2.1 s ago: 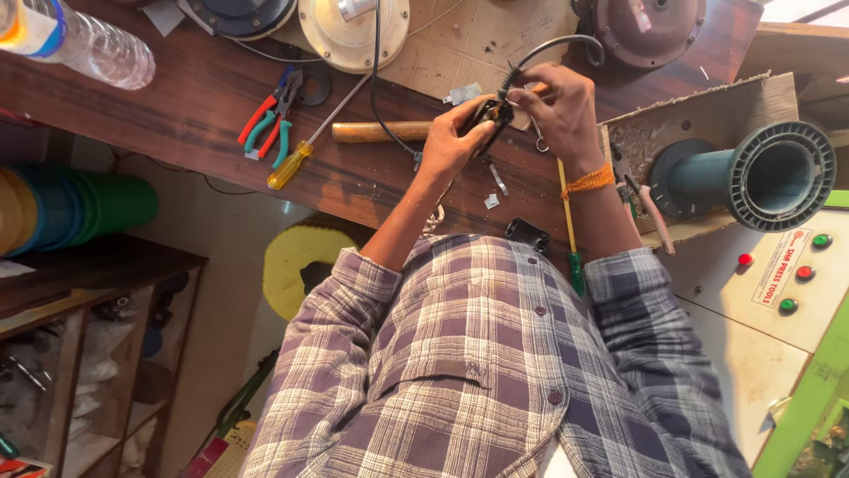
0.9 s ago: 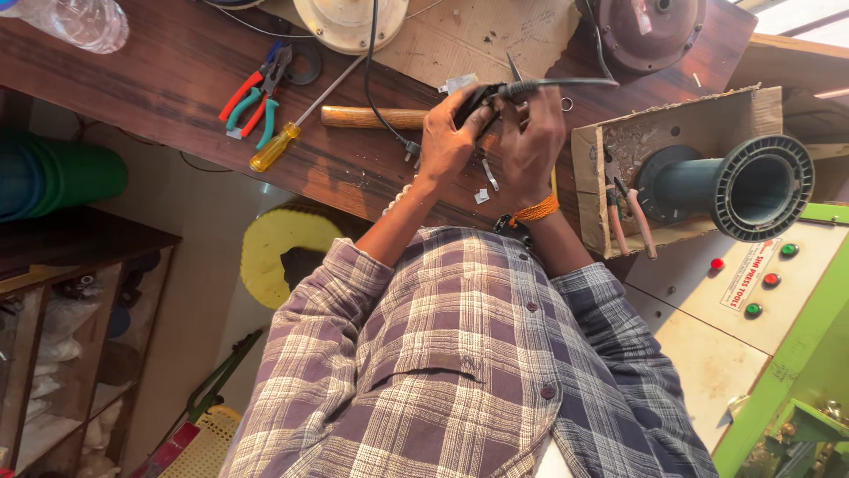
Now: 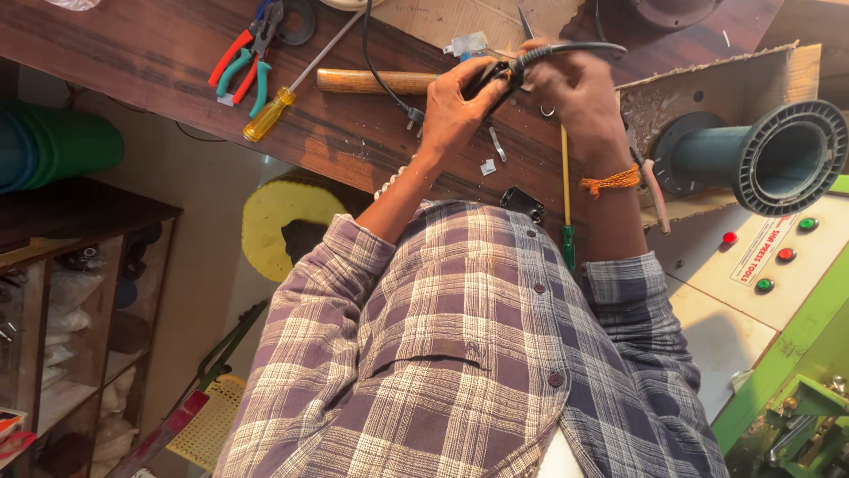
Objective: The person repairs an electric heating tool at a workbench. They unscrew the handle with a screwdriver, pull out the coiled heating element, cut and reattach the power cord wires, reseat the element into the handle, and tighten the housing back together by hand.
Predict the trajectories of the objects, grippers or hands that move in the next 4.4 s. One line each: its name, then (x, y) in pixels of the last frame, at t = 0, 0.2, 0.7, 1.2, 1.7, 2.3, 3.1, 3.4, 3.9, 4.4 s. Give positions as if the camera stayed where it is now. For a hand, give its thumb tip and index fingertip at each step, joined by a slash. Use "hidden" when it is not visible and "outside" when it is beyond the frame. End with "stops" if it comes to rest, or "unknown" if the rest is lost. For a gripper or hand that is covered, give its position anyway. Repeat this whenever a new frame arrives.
immersion heater with black handle and cord: (486, 85) (487, 89) (487, 99) (473, 111) (472, 118) (469, 122) (452, 125) (449, 125) (449, 119) (462, 106)
left hand: (502, 85)/(501, 70) (500, 87)/(496, 71) (493, 94)/(494, 72) (508, 65)/(501, 66) (511, 75)/(509, 78) (511, 80)/(502, 81) (493, 74)/(497, 78) (479, 82)/(497, 77) (456, 87)/(473, 57) (470, 86)/(465, 58)
right hand: (534, 72)/(527, 52) (542, 48)/(538, 32) (537, 59)/(533, 53) (532, 37)/(539, 30) (531, 48)/(535, 47) (530, 58)/(533, 57) (509, 75)/(512, 68) (495, 99)/(498, 86) (487, 95)/(488, 81) (486, 96)/(489, 77)

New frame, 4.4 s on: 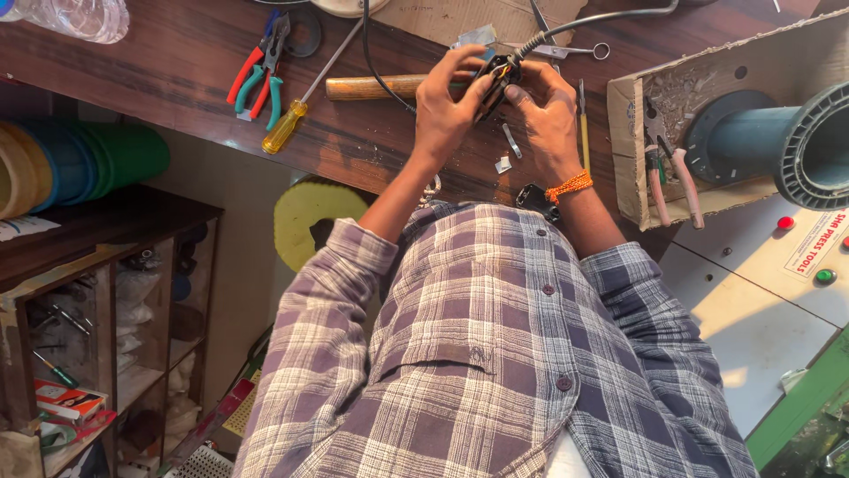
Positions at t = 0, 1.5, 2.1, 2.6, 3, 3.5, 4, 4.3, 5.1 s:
immersion heater with black handle and cord: (483, 101) (477, 104) (475, 109) (464, 124) (460, 122) (466, 127) (463, 132) (477, 132) (471, 101)
left hand: (490, 80)/(484, 51) (492, 109)/(487, 80) (489, 109)/(483, 75) (492, 79)/(501, 56) (482, 73)/(501, 70) (485, 87)/(498, 73) (498, 88)/(503, 74) (498, 103)/(505, 94) (513, 44)/(509, 47)
right hand: (507, 89)/(510, 68) (505, 98)/(510, 82) (501, 98)/(507, 82) (496, 100)/(499, 82) (501, 98)/(504, 84) (506, 95)/(503, 84) (509, 99)/(504, 89) (524, 73)/(528, 59) (548, 75)/(538, 78)

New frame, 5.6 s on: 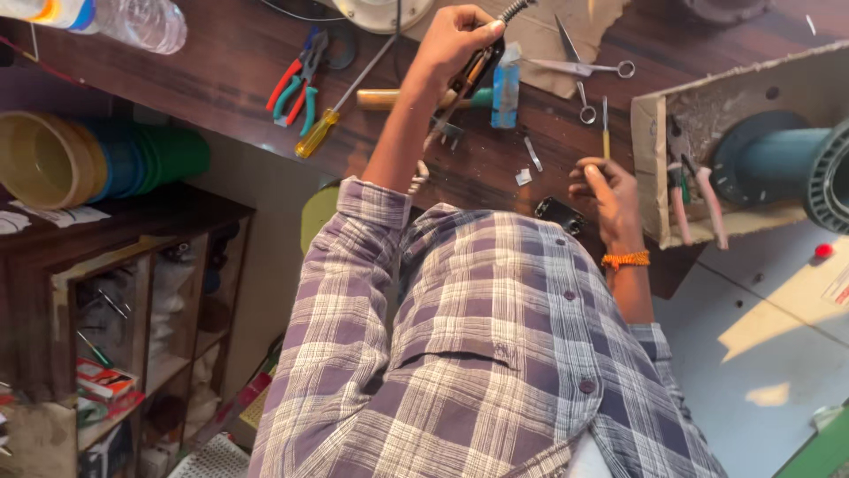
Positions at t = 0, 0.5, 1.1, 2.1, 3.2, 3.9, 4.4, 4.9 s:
immersion heater with black handle and cord: (458, 96) (437, 99) (467, 98) (494, 116) (460, 122) stops
left hand: (507, 24)/(501, 33) (484, 48)/(477, 56) (516, 33)/(513, 42) (560, 72)/(552, 79) (500, 43)/(492, 42) (362, 93)/(368, 88) (353, 97)/(358, 94) (452, 119)/(452, 82)
right hand: (589, 167)/(580, 164) (625, 126)/(753, 53) (604, 161)/(593, 149) (587, 189)/(579, 183) (596, 186)/(588, 178) (611, 102)/(634, 51) (557, 52)/(571, 29) (555, 98)/(541, 55)

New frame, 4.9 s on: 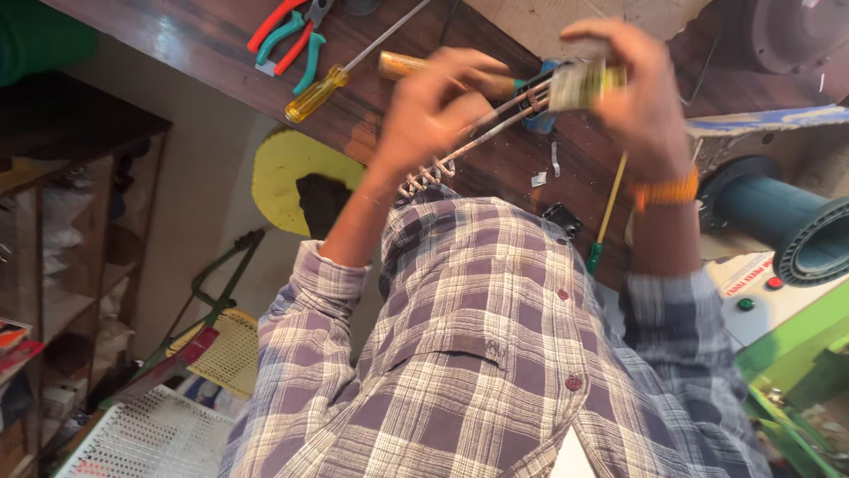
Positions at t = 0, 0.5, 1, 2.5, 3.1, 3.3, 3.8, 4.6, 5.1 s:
immersion heater with black handle and cord: (494, 125) (494, 125) (494, 125) (494, 125) (488, 111) (499, 96) (484, 112) stops
small yellow-green printed metal plate: (584, 85) (524, 164) (518, 192) (506, 104) (526, 110) (519, 114) (522, 101) (524, 100) (516, 102)
left hand: (481, 109)/(490, 69) (495, 184)/(502, 156) (490, 206)/(486, 197) (436, 97)/(437, 87) (479, 136)/(483, 109) (491, 148)/(494, 108) (466, 105)/(466, 92) (469, 118)/(466, 103) (485, 140)/(475, 99)
right hand: (580, 100)/(579, 53) (530, 188)/(522, 169) (522, 194)/(518, 193) (523, 108)/(528, 99) (545, 115)/(549, 95) (532, 122)/(539, 99) (531, 101)/(542, 91) (536, 101)/(574, 50) (530, 103)/(535, 86)

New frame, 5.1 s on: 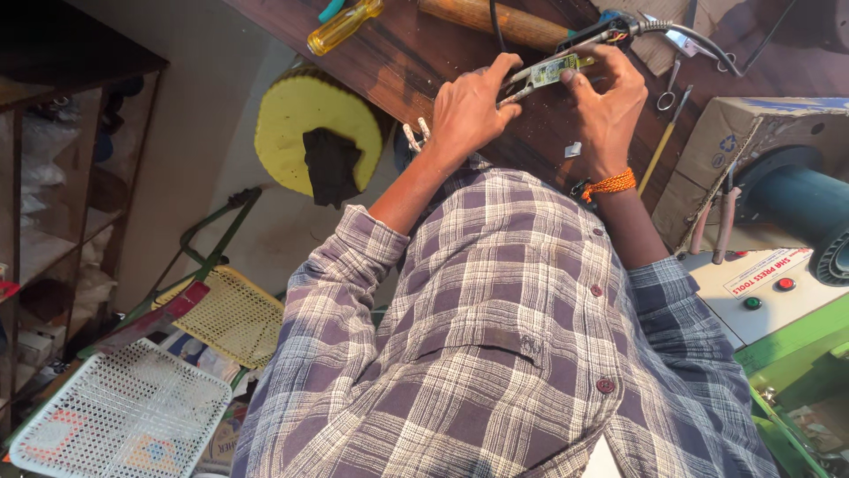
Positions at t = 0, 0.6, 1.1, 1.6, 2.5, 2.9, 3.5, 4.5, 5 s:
immersion heater with black handle and cord: (521, 84) (522, 83) (528, 83) (528, 80) (512, 94) (513, 92) (514, 89) (522, 49) (552, 77)
small yellow-green printed metal plate: (554, 70) (557, 75) (555, 90) (539, 95) (532, 99) (524, 99) (515, 98) (534, 37) (561, 66)
left hand: (515, 109)/(512, 64) (506, 106)/(526, 47) (516, 105)/(526, 48) (503, 80)/(507, 45) (498, 111)/(524, 77) (500, 110)/(516, 89) (488, 111)/(509, 83) (518, 52)/(527, 36) (539, 84)/(541, 74)
right hand: (569, 73)/(577, 55) (566, 75)/(581, 60) (573, 85)/(580, 82) (551, 95)/(561, 89) (549, 88)/(563, 85) (537, 88)/(553, 80) (529, 91)/(543, 87) (587, 73)/(569, 68) (567, 66)/(559, 53)

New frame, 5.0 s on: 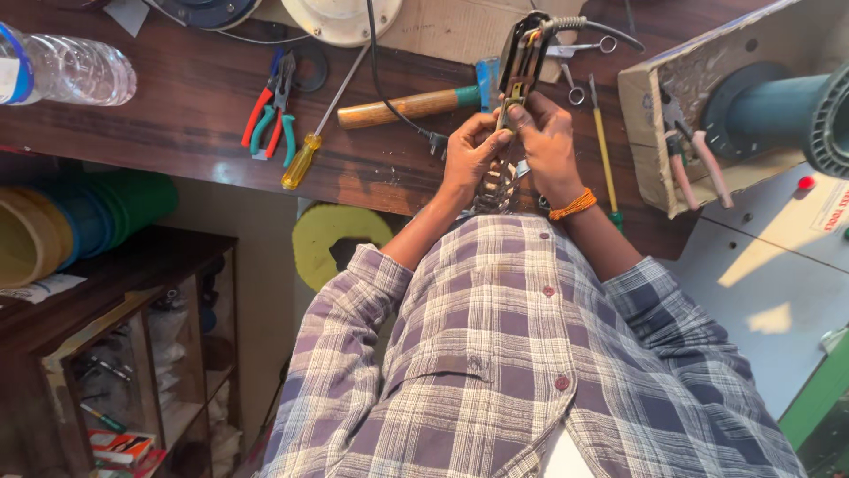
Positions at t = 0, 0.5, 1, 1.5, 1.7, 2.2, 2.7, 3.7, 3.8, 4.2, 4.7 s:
immersion heater with black handle and cord: (509, 119) (495, 112) (500, 114) (503, 111) (503, 110) (495, 105) (506, 102) (510, 102) (513, 102) (512, 99) (512, 95)
small yellow-green printed metal plate: (512, 108) (497, 106) (500, 114) (504, 102) (504, 99) (495, 103) (509, 95) (511, 94) stops
left hand: (505, 128)/(504, 120) (493, 91)/(507, 68) (505, 98)/(510, 70) (497, 97)/(497, 62) (498, 105)/(496, 63) (492, 94)/(495, 62) (502, 94)/(499, 58) (506, 90)/(478, 30) (509, 91)/(480, 32) (509, 86)/(502, 51) (510, 81)/(515, 70)
right hand: (511, 108)/(502, 101) (500, 112)/(490, 100) (506, 104)/(495, 106) (495, 114)/(490, 105) (499, 113)/(491, 104) (493, 133)/(493, 117) (505, 119)/(520, 85) (507, 115)/(500, 113) stops

